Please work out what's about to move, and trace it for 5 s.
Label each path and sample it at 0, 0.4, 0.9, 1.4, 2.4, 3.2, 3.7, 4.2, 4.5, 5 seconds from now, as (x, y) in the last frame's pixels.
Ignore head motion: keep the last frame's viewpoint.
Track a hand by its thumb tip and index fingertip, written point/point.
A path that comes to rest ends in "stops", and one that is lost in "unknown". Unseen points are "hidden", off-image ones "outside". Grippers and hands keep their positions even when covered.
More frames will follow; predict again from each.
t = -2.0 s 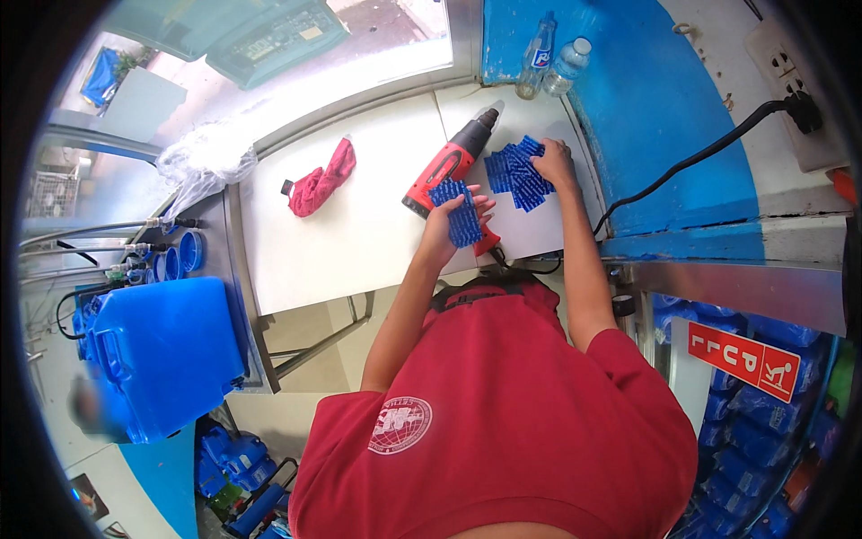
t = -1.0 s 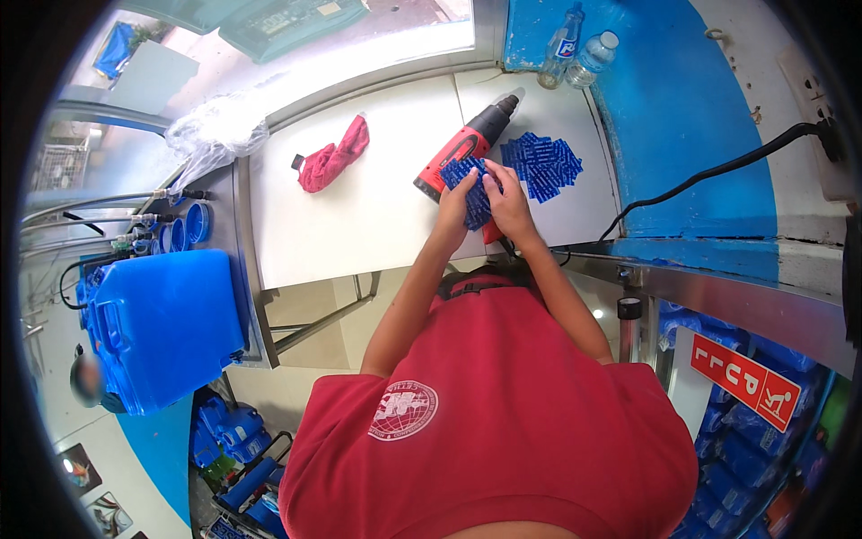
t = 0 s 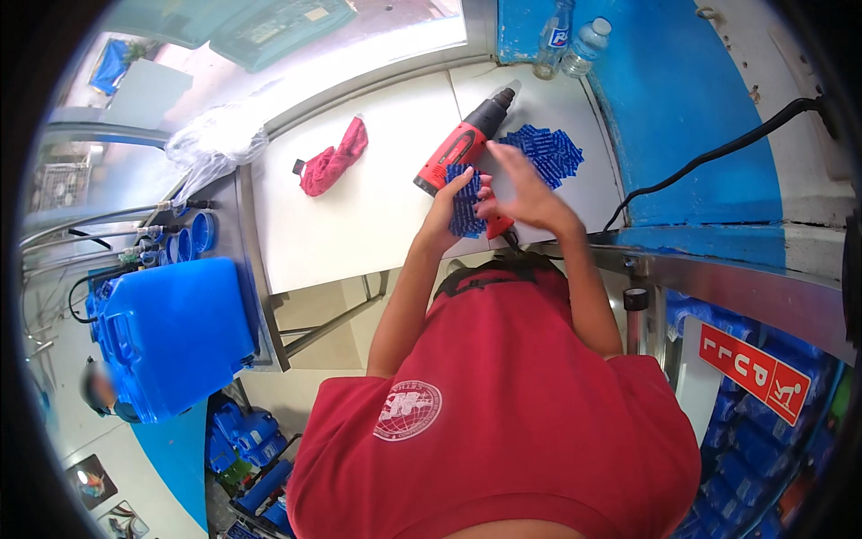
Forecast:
stack of blue printed plastic seals: (465, 202) (455, 202) (447, 206) (449, 207) (455, 202) (455, 204) (454, 197) (460, 194) (459, 199) (456, 179)
left hand: (466, 172)/(486, 178) (455, 176)/(472, 177) (448, 180)/(466, 181) (451, 181)/(468, 184) (461, 181)/(476, 176) (463, 184)/(478, 181) (459, 175)/(472, 170) (445, 171)/(477, 167) (458, 178)/(478, 166) (464, 173)/(485, 162)
right hand: (485, 205)/(497, 147) (513, 161)/(522, 147) (540, 154)/(527, 130) (545, 158)/(546, 141) (538, 141)/(546, 133) (535, 163)/(537, 146) (507, 160)/(523, 139) (466, 198)/(488, 160) (495, 166)/(507, 154) (456, 201)/(487, 164)

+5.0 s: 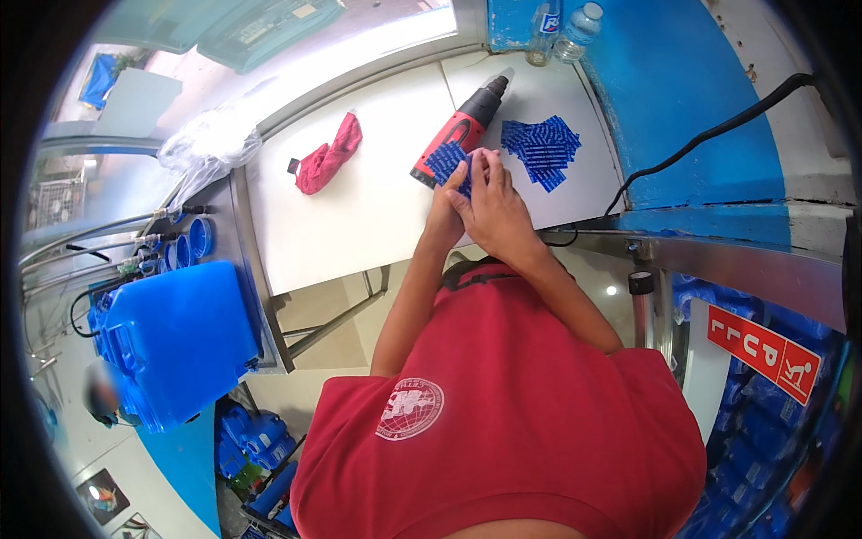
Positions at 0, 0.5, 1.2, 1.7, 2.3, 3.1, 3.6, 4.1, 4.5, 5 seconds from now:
stack of blue printed plastic seals: (453, 168) (455, 190) (459, 190) (464, 178) (453, 175) (448, 168) (452, 164) (451, 180) stops
loose pile of blue plastic seals: (541, 148) (541, 148) (535, 148) (517, 153) (537, 143) stops
left hand: (460, 162)/(481, 150) (465, 179)/(476, 163) (465, 177)/(480, 166) (467, 160)/(480, 154) (467, 166)/(467, 159) (446, 148)/(452, 149) (455, 150)/(459, 148) (412, 158)/(446, 149) (436, 158)/(455, 153) (446, 165)/(462, 155)
right hand: (454, 191)/(484, 152) (537, 160)/(539, 132) (544, 146)/(556, 129) (513, 150)/(514, 133) (487, 154)/(486, 159) (467, 147)/(479, 158) (474, 135)/(470, 139) (464, 149)/(466, 143) (451, 173)/(459, 142) (473, 207)/(441, 143)

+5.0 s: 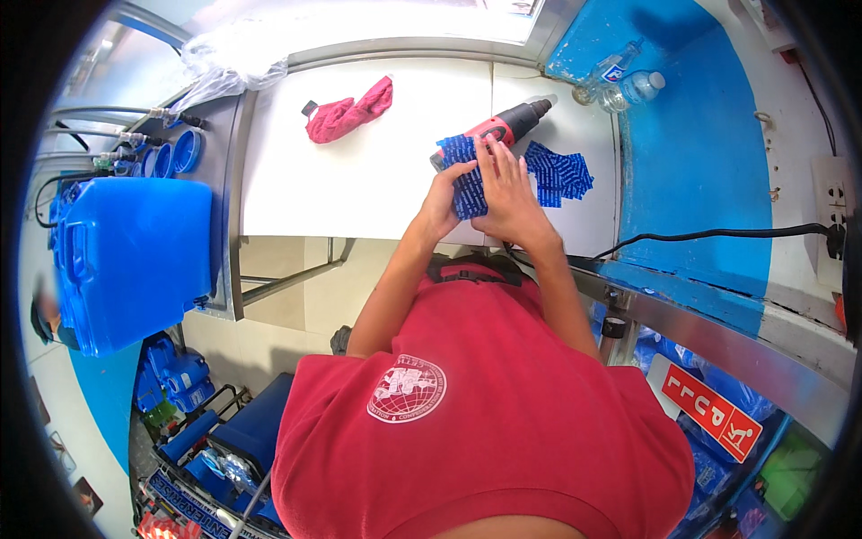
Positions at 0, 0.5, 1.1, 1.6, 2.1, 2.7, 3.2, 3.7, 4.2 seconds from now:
stack of blue printed plastic seals: (465, 177) (442, 168) (448, 164) (451, 195) (441, 203) (458, 208) (468, 212) (477, 166) (476, 158)
loose pile of blue plastic seals: (559, 174) (559, 174) (559, 174) (559, 174) (559, 174) (559, 174) (562, 174) (605, 183) (605, 183)
left hand: (471, 163)/(488, 159) (451, 159)/(466, 153) (462, 172)/(472, 171) (466, 195)/(474, 189) (453, 192)/(459, 187) (470, 187)/(482, 202) (481, 192)/(491, 204) (495, 155)/(500, 152) (495, 167)/(488, 158)
right hand: (481, 211)/(478, 141) (481, 205)/(474, 143) (467, 213)/(462, 145) (443, 151)/(437, 160) (433, 164)/(424, 167) (541, 166)/(558, 153) (554, 174)/(565, 167) (548, 157)/(552, 141) (520, 168)/(523, 169)

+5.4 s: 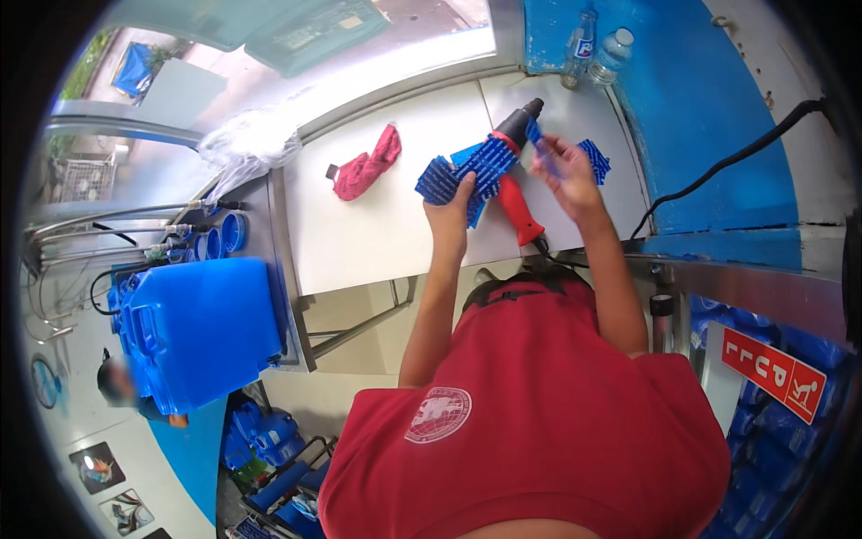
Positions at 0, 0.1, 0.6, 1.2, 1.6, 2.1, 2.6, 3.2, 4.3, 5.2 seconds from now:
stack of blue printed plastic seals: (457, 182) (456, 180) (454, 182) (480, 211) (488, 217) (470, 201) (458, 196) (460, 204) (473, 218) (472, 213)
loose pile of blue plastic seals: (591, 162) (591, 162) (591, 162) (591, 162) (568, 159) (561, 150) (575, 162) (571, 163) (574, 167) (585, 167)
left hand: (471, 175)/(464, 169) (468, 176)/(458, 168) (471, 178)/(464, 170) (466, 187)/(489, 188) (488, 190)/(510, 194) (485, 185)/(490, 182) (458, 174)/(472, 172) (462, 180)/(480, 185) (481, 197)/(496, 203) (475, 194)/(485, 192)
right hand: (541, 141)/(531, 138) (510, 163)/(503, 159) (513, 155)/(507, 146) (480, 193)/(484, 182) (561, 162)/(566, 149) (552, 149)/(555, 142) (513, 181)/(512, 167) (558, 162)/(564, 152) (558, 157)/(563, 150) (490, 225)/(496, 193)

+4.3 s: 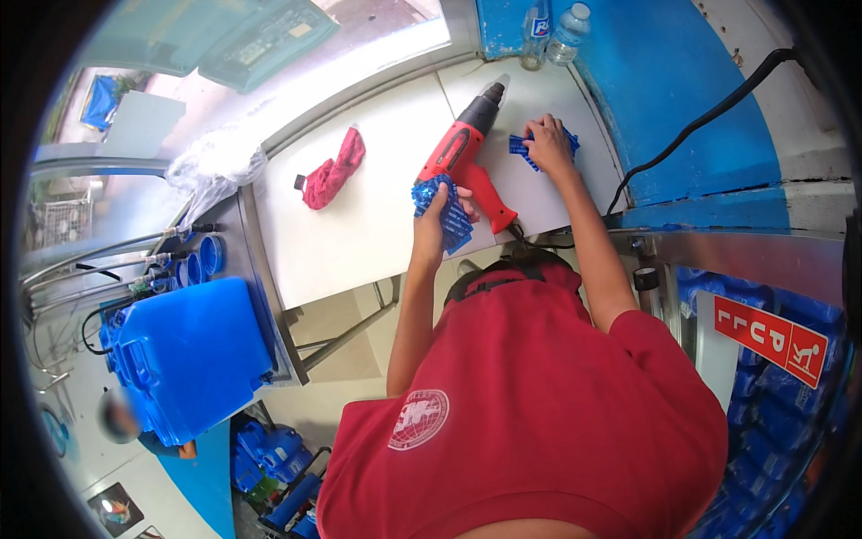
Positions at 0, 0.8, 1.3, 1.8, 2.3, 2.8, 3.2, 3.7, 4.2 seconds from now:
stack of blue printed plastic seals: (443, 212) (441, 206) (442, 206) (445, 203) (447, 194) (451, 198) (446, 204) (450, 214) (438, 203)
left hand: (448, 190)/(465, 194) (442, 187)/(453, 184) (450, 186)/(461, 184) (456, 182)/(466, 181) (464, 184)/(459, 177) (460, 188)/(461, 179) (453, 187)/(464, 182) (453, 190)/(468, 189) (450, 184)/(455, 177)
right hand: (525, 140)/(529, 132) (460, 216)/(463, 184) (539, 149)/(557, 138) (537, 145)/(547, 127) (488, 162)/(489, 153) (480, 165)/(478, 160) (458, 197)/(462, 184) (536, 150)/(537, 134) (512, 140)/(520, 130)

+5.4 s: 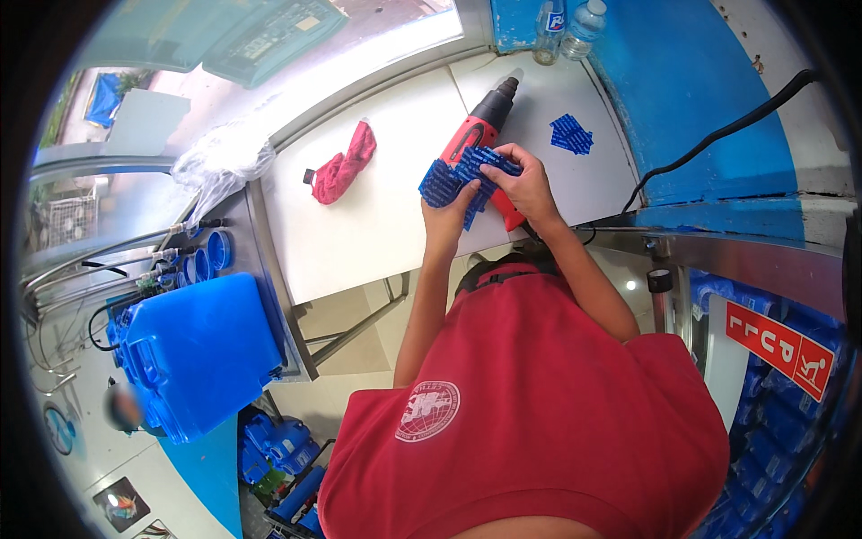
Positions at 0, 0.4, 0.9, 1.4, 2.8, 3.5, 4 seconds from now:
stack of blue printed plastic seals: (454, 186) (452, 186) (438, 187) (447, 192) (456, 204) stops
left hand: (476, 184)/(466, 176) (476, 185)/(465, 173) (450, 177)/(443, 171) (463, 186)/(457, 175) (459, 183)/(460, 169) (458, 185)/(463, 170) (460, 183)/(468, 172)
right hand: (485, 164)/(487, 156) (482, 165)/(479, 158) (500, 142)/(495, 137) (464, 169)/(460, 158) (570, 149)/(566, 126) (566, 148)/(568, 131) (568, 145)/(573, 127)

